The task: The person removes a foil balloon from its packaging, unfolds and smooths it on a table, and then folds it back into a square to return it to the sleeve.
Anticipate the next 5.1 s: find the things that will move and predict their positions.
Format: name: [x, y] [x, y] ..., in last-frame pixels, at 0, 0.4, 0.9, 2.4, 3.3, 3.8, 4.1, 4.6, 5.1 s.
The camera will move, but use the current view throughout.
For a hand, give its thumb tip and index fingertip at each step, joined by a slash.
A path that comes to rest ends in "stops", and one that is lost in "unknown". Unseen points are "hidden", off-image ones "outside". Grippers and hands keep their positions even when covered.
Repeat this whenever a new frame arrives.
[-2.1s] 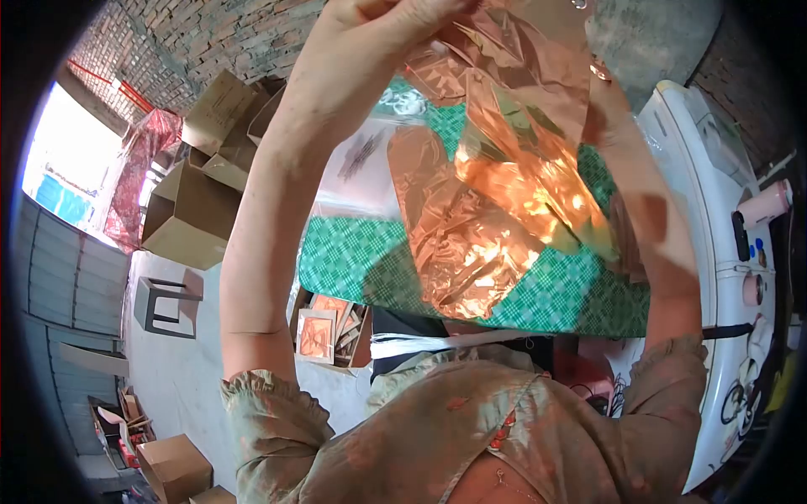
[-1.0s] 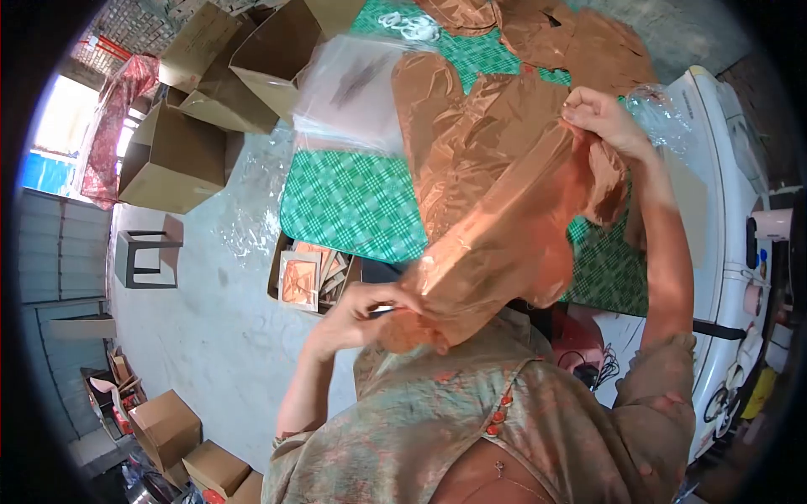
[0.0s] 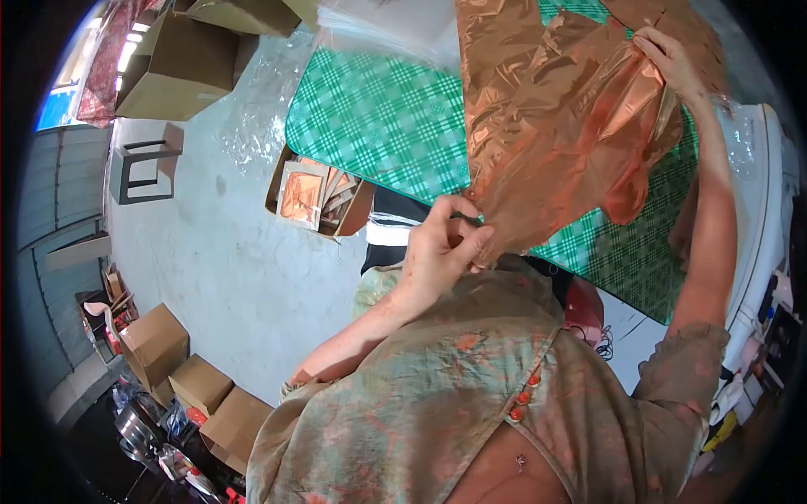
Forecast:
copper foil balloon: [555, 132] [551, 130] [550, 130] [558, 105] stops
left hand: [488, 235]/[471, 215] [474, 224]/[462, 209] [463, 209]/[451, 187] [467, 206]/[466, 188] stops
right hand: [635, 39]/[635, 44] [625, 32]/[626, 38] [616, 34]/[617, 38] [595, 9]/[594, 8] [576, 33]/[572, 21] [569, 43]/[552, 29] [573, 41]/[563, 22] [572, 62]/[560, 37] [571, 54]/[555, 31]

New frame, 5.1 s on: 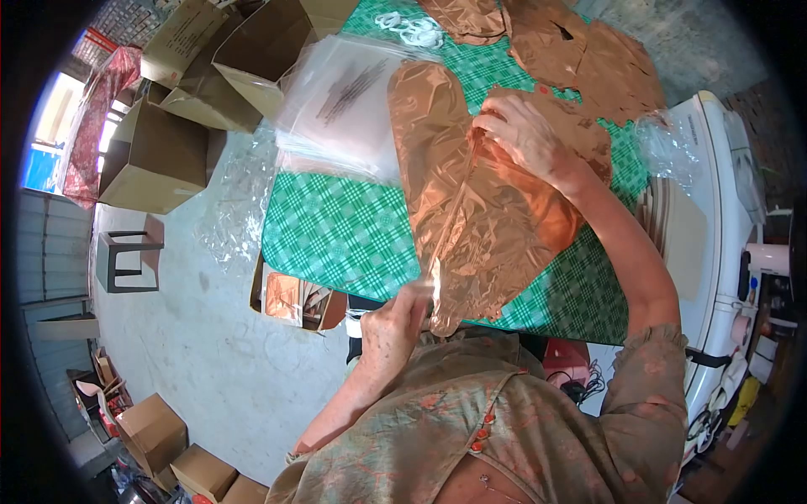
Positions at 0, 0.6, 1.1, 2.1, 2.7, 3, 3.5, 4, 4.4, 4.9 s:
copper foil balloon: [489, 192] [489, 191] [488, 190] [488, 190] [487, 195] [490, 196] [487, 196] [488, 200] [490, 199] [513, 208]
left hand: [423, 298]/[419, 288] [423, 298]/[421, 288] [422, 297]/[419, 288] [423, 298]/[419, 288] [423, 299]/[421, 287] [426, 298]/[421, 288] [396, 159]/[381, 145] [397, 97]/[385, 93] [409, 91]/[384, 86] [532, 110]/[530, 112]
right hand: [496, 137]/[478, 121] [501, 138]/[486, 120] [500, 133]/[481, 116] [497, 129]/[483, 114] [486, 187]/[495, 135] [485, 189]/[497, 141] [484, 186]/[494, 141] [484, 186]/[496, 142] [481, 185]/[495, 142] [485, 191]/[499, 159]

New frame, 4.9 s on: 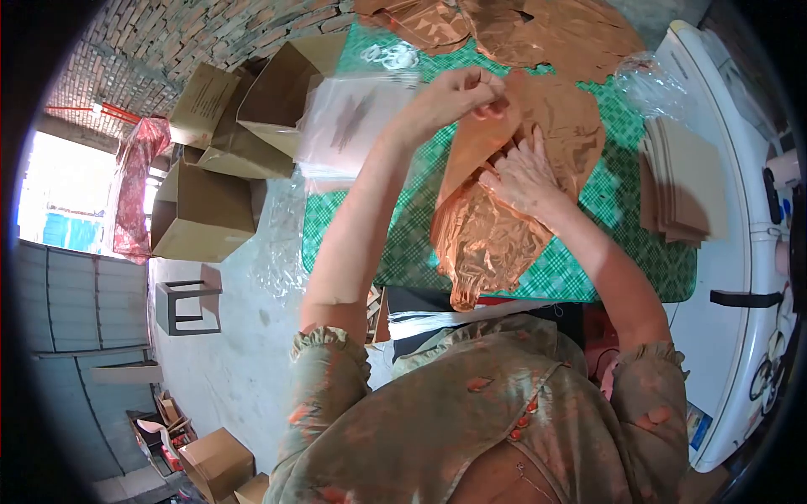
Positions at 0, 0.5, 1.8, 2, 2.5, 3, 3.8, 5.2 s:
left hand: [487, 90]/[491, 93] [434, 160]/[445, 132] [485, 179]/[475, 138] [488, 180]/[479, 139] [489, 181]/[482, 140] [517, 157]/[503, 113] [519, 160]/[508, 119] [515, 173]/[514, 126]
right hand: [481, 175]/[490, 145] [479, 171]/[487, 143] [530, 122]/[529, 104] [504, 143]/[498, 125] [506, 136]/[499, 104] [507, 136]/[501, 105] [571, 99]/[576, 106] [526, 216]/[527, 170]

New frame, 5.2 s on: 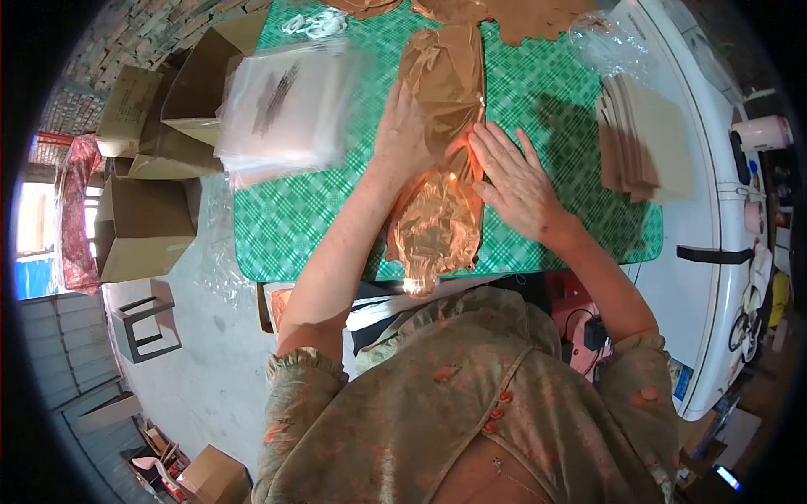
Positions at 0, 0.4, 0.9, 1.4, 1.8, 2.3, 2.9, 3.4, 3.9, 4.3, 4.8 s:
left hand: [462, 138]/[459, 87] [459, 131]/[456, 88] [463, 132]/[459, 83] [458, 124]/[454, 76] [445, 125]/[436, 84] [428, 77]/[409, 34] [458, 127]/[457, 91] [466, 132]/[460, 93] [464, 132]/[460, 92] [458, 126]/[460, 91] [460, 126]/[460, 91]
right hand: [478, 185]/[477, 133] [483, 174]/[472, 142] [469, 122]/[477, 80] [466, 124]/[480, 84] [462, 130]/[470, 86] [460, 132]/[467, 89] [468, 128]/[474, 87] [472, 72]/[479, 42] [471, 84]/[465, 50] [484, 205]/[470, 160] [484, 247]/[469, 197]

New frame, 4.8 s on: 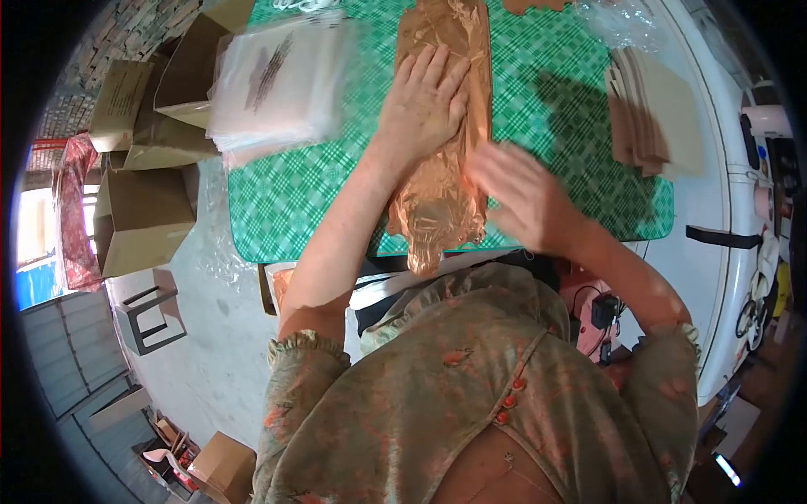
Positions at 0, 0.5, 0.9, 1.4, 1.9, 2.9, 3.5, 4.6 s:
copper foil balloon: [441, 134] [442, 119] [444, 114] [443, 120] [444, 122] [486, 171] [484, 167] [487, 174]
left hand: [464, 93]/[463, 57] [462, 97]/[460, 58] [462, 95]/[461, 60] [463, 96]/[462, 57] [462, 93]/[459, 53] [507, 149]/[507, 105] stops
right hand: [492, 219]/[476, 167] [470, 121]/[445, 89] [432, 45]/[407, 28] [464, 16]/outside [478, 26]/[486, 36] [537, 116]/[544, 97] [483, 69]/[473, 32] [525, 247]/[510, 211]

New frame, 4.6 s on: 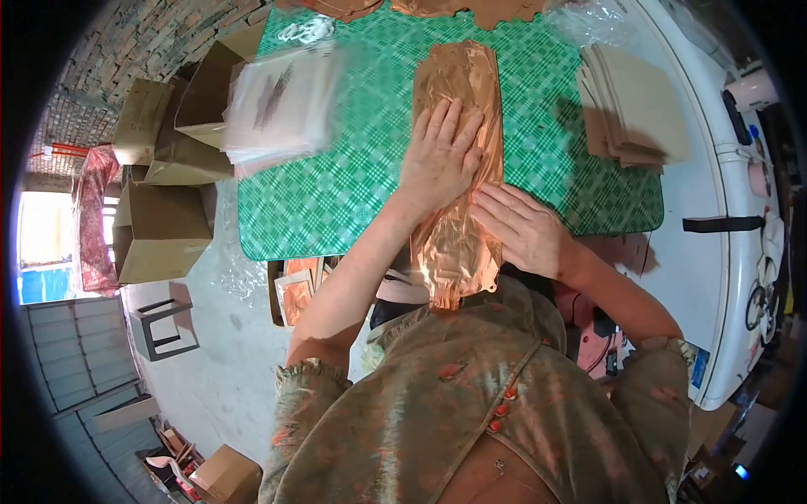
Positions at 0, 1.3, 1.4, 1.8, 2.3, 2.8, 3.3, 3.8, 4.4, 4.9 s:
copper foil balloon: [458, 174] [455, 166] [455, 165] [458, 149] [461, 91] [459, 90] stops
left hand: [478, 151]/[476, 111] [465, 139]/[485, 110] [466, 139]/[485, 110] [463, 142]/[485, 110] [444, 114]/[449, 90] [422, 149]/[420, 139] [422, 124]/[416, 130] [414, 137]/[406, 135] [435, 137]/[420, 105] [468, 155]/[460, 104]
right hand: [500, 241]/[479, 205] [492, 197]/[474, 175] [487, 196]/[467, 177] [491, 176]/[471, 156] [473, 109]/[466, 119] [471, 103]/[465, 120] [468, 88]/[466, 105] [463, 88]/[462, 101] [464, 99]/[463, 108] [474, 91]/[466, 97]

